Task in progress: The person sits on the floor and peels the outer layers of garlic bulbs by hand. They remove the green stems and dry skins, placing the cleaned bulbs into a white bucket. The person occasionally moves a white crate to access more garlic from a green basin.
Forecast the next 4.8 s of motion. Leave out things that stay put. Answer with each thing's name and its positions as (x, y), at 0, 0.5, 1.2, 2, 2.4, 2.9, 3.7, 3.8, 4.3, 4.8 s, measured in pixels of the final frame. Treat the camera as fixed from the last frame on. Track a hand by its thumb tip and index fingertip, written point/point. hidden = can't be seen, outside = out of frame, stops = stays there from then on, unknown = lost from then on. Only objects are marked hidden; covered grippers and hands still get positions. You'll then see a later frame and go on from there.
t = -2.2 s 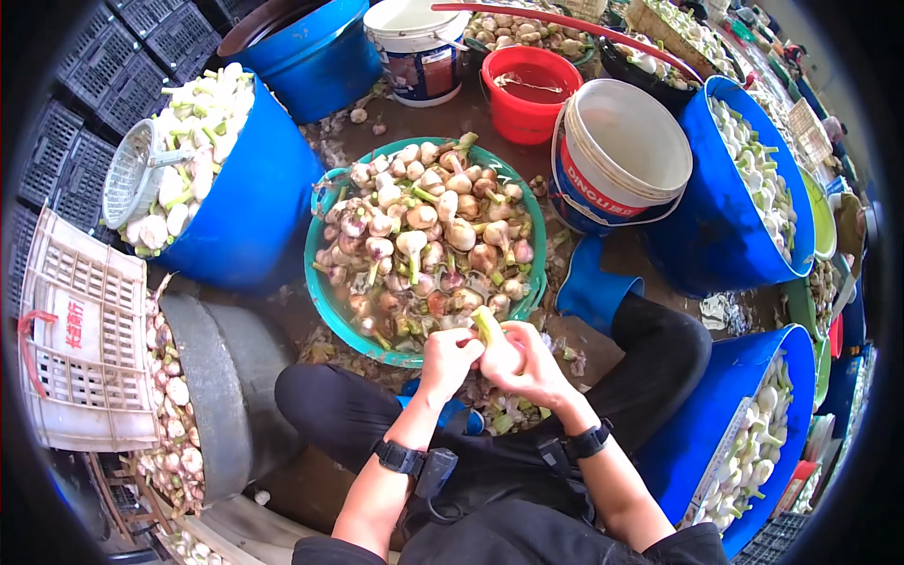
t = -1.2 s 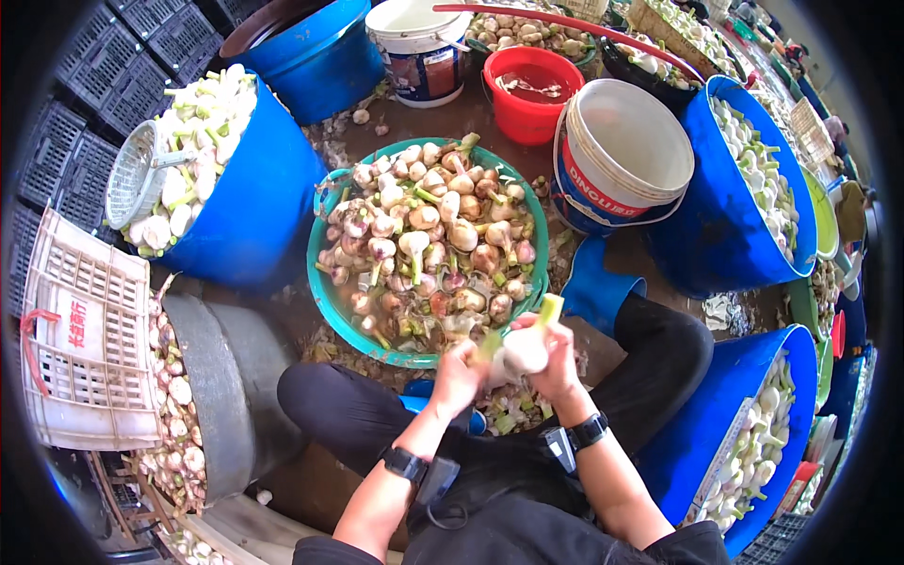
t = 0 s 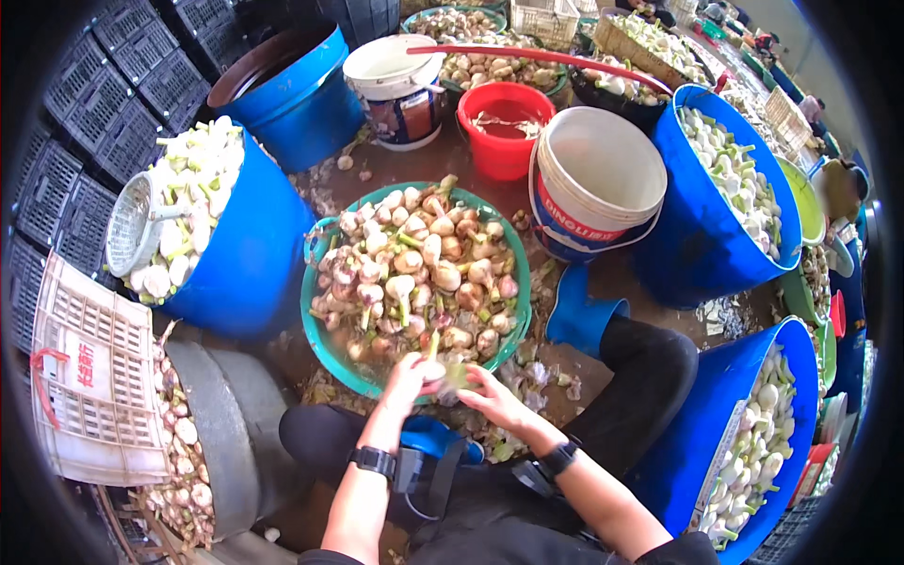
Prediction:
garlic bulb with green stem: (431, 367) (480, 375) (474, 396) (499, 384) (507, 372) hidden hidden hidden hidden hidden
left hand: (432, 361)/(434, 361) (461, 377)/(461, 367) (473, 379)/(472, 382) (475, 383)/(476, 371) (485, 422)/(486, 424) (386, 361)/(378, 350) (475, 360)/(479, 354) (471, 363)/(471, 362) (471, 371)/(475, 370) (460, 374)/(460, 370)
right hand: (462, 391)/(463, 369) (473, 395)/(479, 365) (486, 393)/(476, 379) (491, 393)/(496, 366) (521, 365)/(513, 349) (504, 334)/(497, 327) (484, 388)/(489, 356) (479, 394)/(483, 361) (513, 359)/(477, 375) (488, 389)/(493, 372)

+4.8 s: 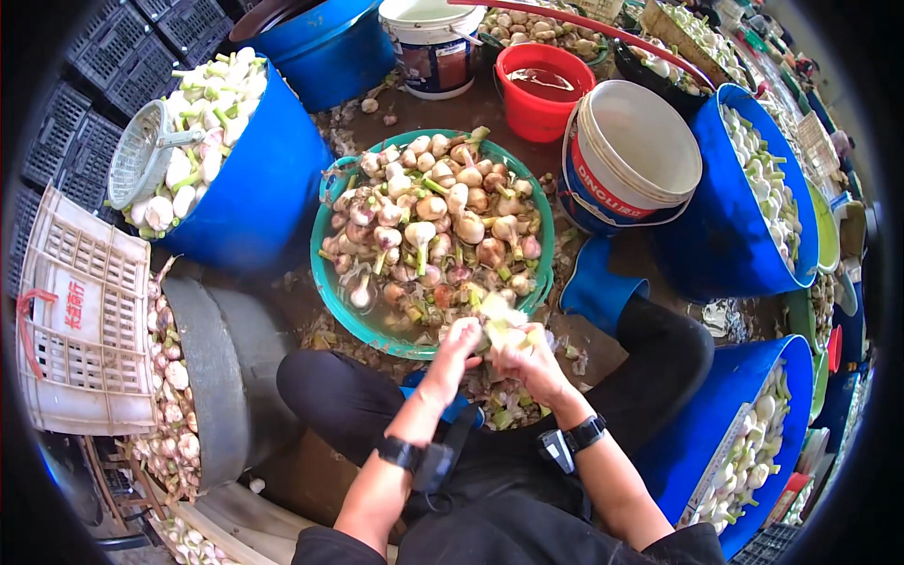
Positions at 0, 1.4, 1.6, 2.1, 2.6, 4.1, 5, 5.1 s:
garlic bulb with green stem: (511, 336) (703, 382) hidden hidden hidden hidden hidden hidden
garlic bulb with green stem: hidden hidden hidden (482, 337) (495, 342) (517, 352) (521, 344) (527, 339)
left hand: (478, 332)/(477, 327) (443, 327)/(447, 320) (407, 305)/(408, 302) (471, 331)/(471, 324) (483, 328)/(485, 322) (485, 343)/(476, 329) (503, 326)/(508, 331) (492, 319)/(509, 332)
right hand: (506, 351)/(512, 333) (718, 352)/(695, 363) (758, 359)/(748, 357) (476, 363)/(486, 320) (495, 351)/(499, 324) (525, 345)/(518, 334) (531, 327)/(525, 328) (544, 327)/(532, 324)

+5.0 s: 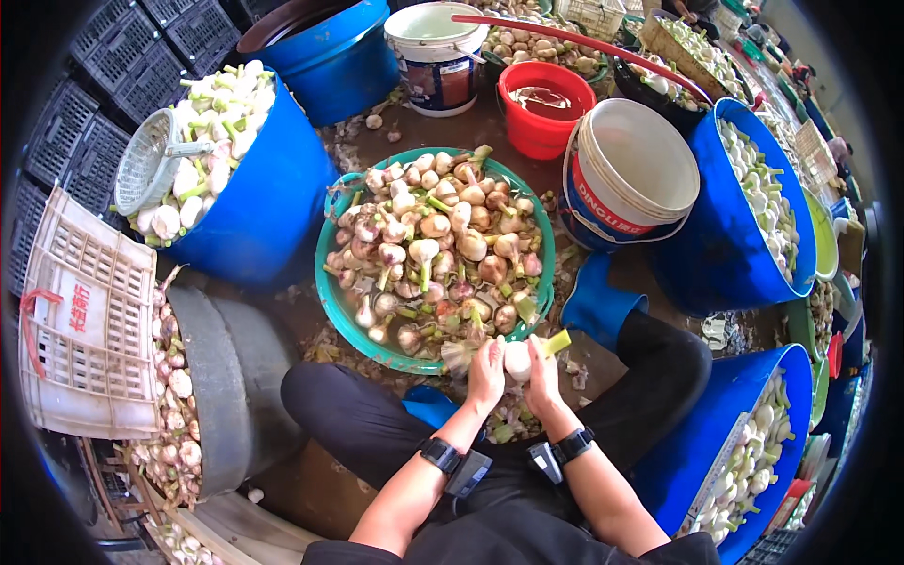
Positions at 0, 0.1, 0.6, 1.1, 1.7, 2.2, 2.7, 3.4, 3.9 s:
garlic bulb with green stem: (521, 359) (527, 354) (536, 355) (585, 341) hidden hidden hidden hidden hidden
left hand: (503, 341)/(508, 346) (493, 335)/(509, 347) (523, 361)/(528, 342) (487, 373)/(485, 368) (476, 340)/(482, 336) (485, 341)/(489, 341) (490, 346)/(496, 345) (491, 347)/(496, 348) (480, 339)/(493, 332)
right hand: (531, 342)/(525, 343) (544, 341)/(531, 339) (558, 333)/(544, 339) (614, 325)/(597, 327) (495, 367)/(502, 335) (490, 370)/(504, 339) (491, 373)/(502, 340) (490, 377)/(505, 343) (505, 339)/(495, 348)

